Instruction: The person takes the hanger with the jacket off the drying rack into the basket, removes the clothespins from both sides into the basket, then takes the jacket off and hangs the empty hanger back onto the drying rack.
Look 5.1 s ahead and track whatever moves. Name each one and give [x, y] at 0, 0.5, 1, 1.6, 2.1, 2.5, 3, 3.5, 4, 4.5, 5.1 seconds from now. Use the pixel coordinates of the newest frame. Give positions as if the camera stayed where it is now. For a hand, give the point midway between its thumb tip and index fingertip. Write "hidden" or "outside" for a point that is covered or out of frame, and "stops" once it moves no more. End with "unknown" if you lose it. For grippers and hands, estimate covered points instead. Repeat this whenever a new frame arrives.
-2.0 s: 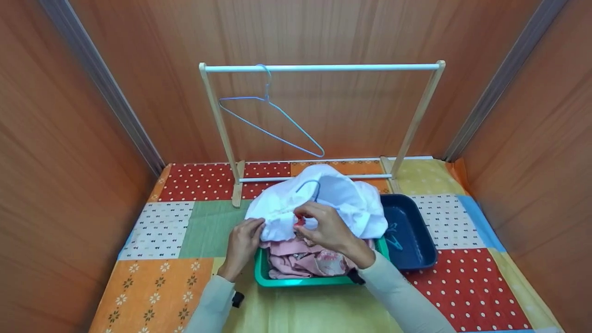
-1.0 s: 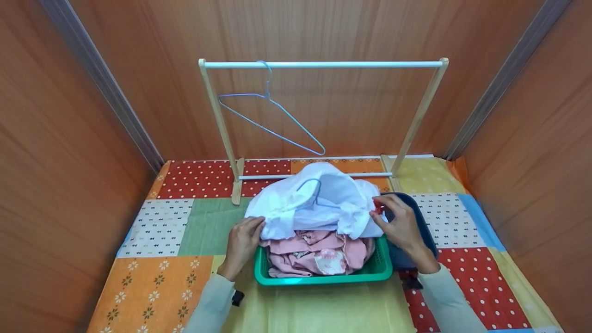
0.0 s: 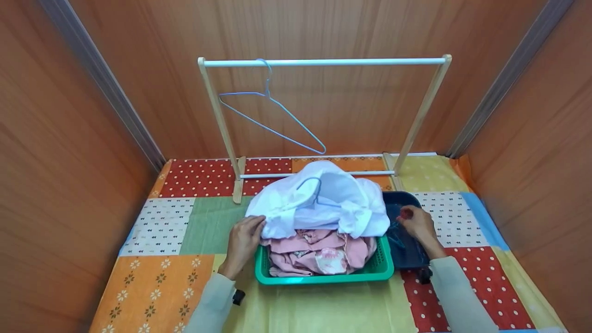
red clothespin: [404, 215] [397, 229] [397, 229] [397, 229] [397, 229] [397, 229] hidden hidden hidden hidden hidden
right hand: [396, 214] [397, 207] [379, 194] [339, 206] [330, 207] [327, 211] [338, 212] [352, 213] [363, 215] [373, 214] [382, 211]

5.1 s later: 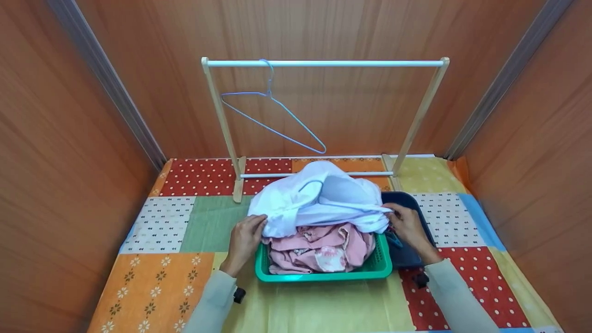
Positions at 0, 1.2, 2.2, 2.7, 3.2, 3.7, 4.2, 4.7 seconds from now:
right hand: [381, 210] [384, 208] [374, 214] [377, 205] [360, 208] [356, 210] [357, 211] [364, 211]

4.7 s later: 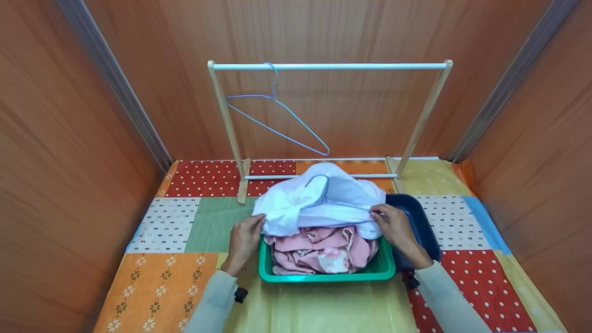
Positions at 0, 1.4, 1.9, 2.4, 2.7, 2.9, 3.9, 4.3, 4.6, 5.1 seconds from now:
blue notched wire hanger: [325, 203] [355, 208] [366, 208] [380, 206] [390, 205] [397, 203] [433, 168] [425, 148] [414, 137] [405, 120]
right hand: [367, 213] [400, 210] [415, 208] [430, 207] [441, 206] [446, 206] [485, 192] [475, 172] [466, 159] [454, 140]

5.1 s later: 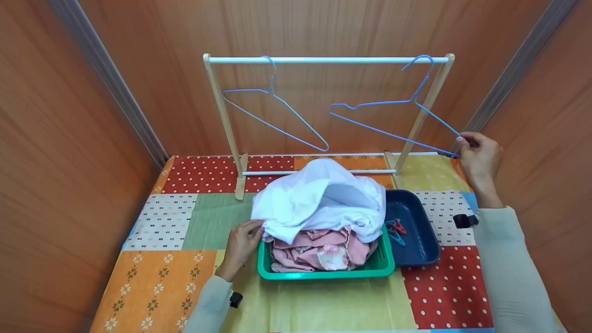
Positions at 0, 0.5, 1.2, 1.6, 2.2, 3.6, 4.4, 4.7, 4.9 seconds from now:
blue notched wire hanger: [406, 116] [392, 104] [379, 91] [369, 97] [363, 108] [357, 110] stops
right hand: [456, 135] [439, 123] [424, 108] [412, 111] [407, 121] [379, 197] [370, 210] [368, 209] [365, 208]

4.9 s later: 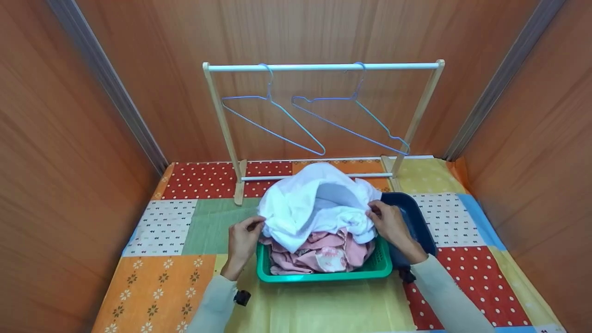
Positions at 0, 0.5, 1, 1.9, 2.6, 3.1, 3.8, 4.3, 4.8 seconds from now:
left hand: [261, 221] [284, 228] [298, 248] [289, 239] [271, 204] [265, 193] [262, 190] [281, 178] [299, 192]
right hand: [362, 210] [345, 224] [327, 249] [338, 240] [353, 194] [352, 186] [354, 182] [348, 176] [338, 190]

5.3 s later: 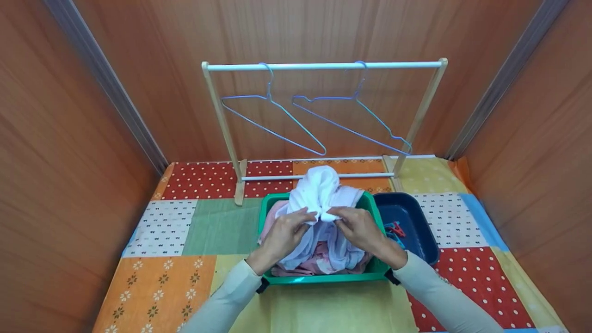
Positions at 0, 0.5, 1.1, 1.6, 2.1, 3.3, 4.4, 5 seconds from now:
left hand: [311, 222] [313, 245] [316, 265] [317, 267] [311, 246] [300, 188] stops
right hand: [325, 217] [322, 236] [328, 258] [331, 255] [340, 235] [336, 188] [332, 186] [337, 188]

